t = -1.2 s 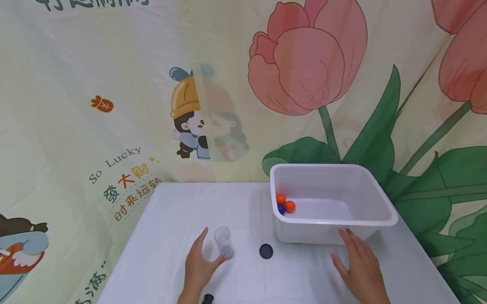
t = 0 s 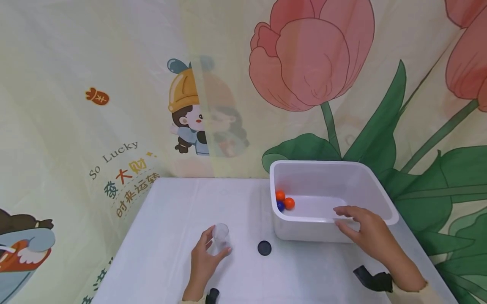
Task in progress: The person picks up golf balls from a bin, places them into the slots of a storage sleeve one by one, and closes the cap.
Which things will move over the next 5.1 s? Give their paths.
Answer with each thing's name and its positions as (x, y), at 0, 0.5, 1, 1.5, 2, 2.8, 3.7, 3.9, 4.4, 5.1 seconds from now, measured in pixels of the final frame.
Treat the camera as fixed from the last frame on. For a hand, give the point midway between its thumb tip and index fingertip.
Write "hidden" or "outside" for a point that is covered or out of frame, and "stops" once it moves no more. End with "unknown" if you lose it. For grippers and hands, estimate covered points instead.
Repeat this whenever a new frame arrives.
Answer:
clear plastic storage sleeve: (221, 240) (221, 240) (221, 239) (220, 237) (219, 230) (221, 219) (223, 214) (223, 214) (223, 215) (226, 210)
left hand: (221, 239) (221, 240) (222, 242) (221, 242) (219, 233) (219, 221) (221, 217) (220, 217) (220, 218) (224, 213)
right hand: (334, 219) (328, 207) (318, 199) (312, 185) (307, 183) (299, 186) (289, 199) (288, 202) (287, 204) (291, 199)

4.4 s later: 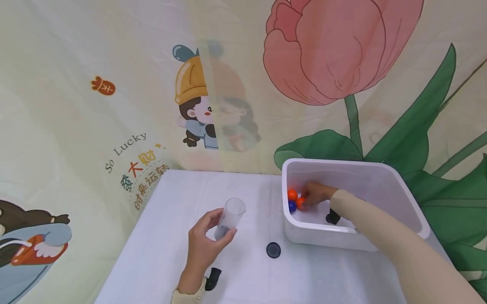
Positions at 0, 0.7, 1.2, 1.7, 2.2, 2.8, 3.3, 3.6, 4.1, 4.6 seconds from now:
clear plastic storage sleeve: (230, 218) (233, 213) (241, 210) (249, 206) (255, 202) (257, 202) (259, 201) (260, 200) stops
orange golf ball: (302, 203) (305, 198) (309, 192) (310, 190) (309, 187) (307, 185) (302, 183) (298, 182) (286, 187) (285, 189)
left hand: (227, 221) (232, 216) (239, 212) (246, 209) (250, 205) (254, 204) (257, 204) (258, 203) (262, 203) (263, 202)
right hand: (300, 206) (305, 201) (308, 195) (307, 192) (306, 188) (304, 186) (300, 183) (295, 184) (284, 188) (283, 190)

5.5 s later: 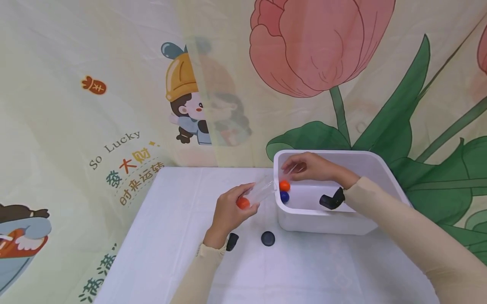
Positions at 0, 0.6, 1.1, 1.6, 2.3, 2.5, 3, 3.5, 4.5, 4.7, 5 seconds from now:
clear plastic storage sleeve: (257, 191) (256, 191) (252, 192) (248, 194) (248, 194) (248, 194) (248, 195) (248, 194) stops
blue golf ball: (285, 197) (285, 197) (285, 197) (285, 197) (283, 198) (283, 200) (285, 200) (285, 191) (290, 176) stops
left hand: (254, 195) (253, 195) (249, 195) (245, 197) (245, 198) (245, 197) (244, 198) (245, 198) (247, 196) stops
right hand: (284, 175) (289, 175) (288, 189) (286, 196) (281, 205) (283, 205) (284, 203) (285, 192) (289, 177) (289, 175) (289, 173)

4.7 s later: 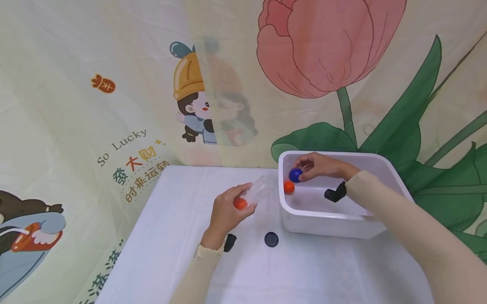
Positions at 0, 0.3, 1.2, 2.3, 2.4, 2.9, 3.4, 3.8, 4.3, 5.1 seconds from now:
blue golf ball: (295, 175) (295, 174) (285, 180) (255, 196) (255, 196) (255, 197) (253, 197) stops
right hand: (295, 176) (294, 174) (285, 180) (279, 179) (280, 178) (287, 174) (291, 173) (291, 179) (290, 184) (289, 193)

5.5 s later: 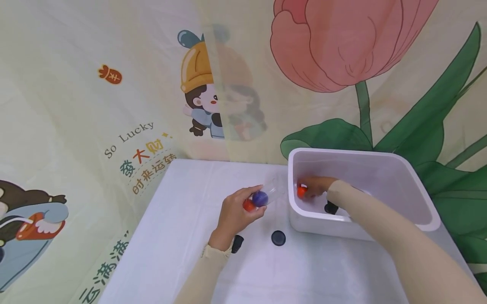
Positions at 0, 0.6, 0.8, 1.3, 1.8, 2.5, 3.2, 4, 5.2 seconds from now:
orange golf ball: (301, 192) (303, 190) (303, 188) (301, 184) (303, 182) (312, 176) (310, 175) (298, 184) (276, 194)
right hand: (300, 196) (301, 192) (300, 191) (300, 187) (301, 184) (310, 178) (307, 176) (296, 184) (293, 191)

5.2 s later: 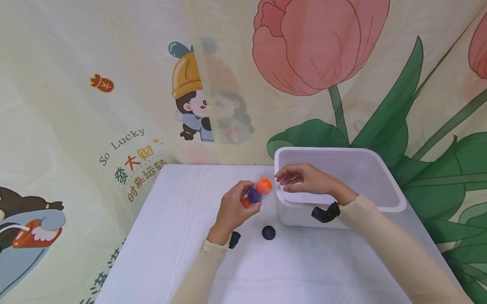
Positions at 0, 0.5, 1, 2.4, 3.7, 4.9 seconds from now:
clear plastic storage sleeve: (256, 193) (248, 197) (238, 203) (230, 216) stops
blue golf ball: (254, 195) (247, 200) (238, 206) hidden hidden hidden
orange golf ball: (263, 187) (251, 191) (239, 198) (230, 210) stops
round black cap: (269, 232) (269, 232) (269, 232) (269, 232) (267, 231) (258, 219)
left hand: (255, 195) (248, 199) (238, 205) (230, 218) (233, 221) (233, 222)
right hand: (279, 185) (281, 195) (280, 212) (272, 230) (267, 233) (258, 221)

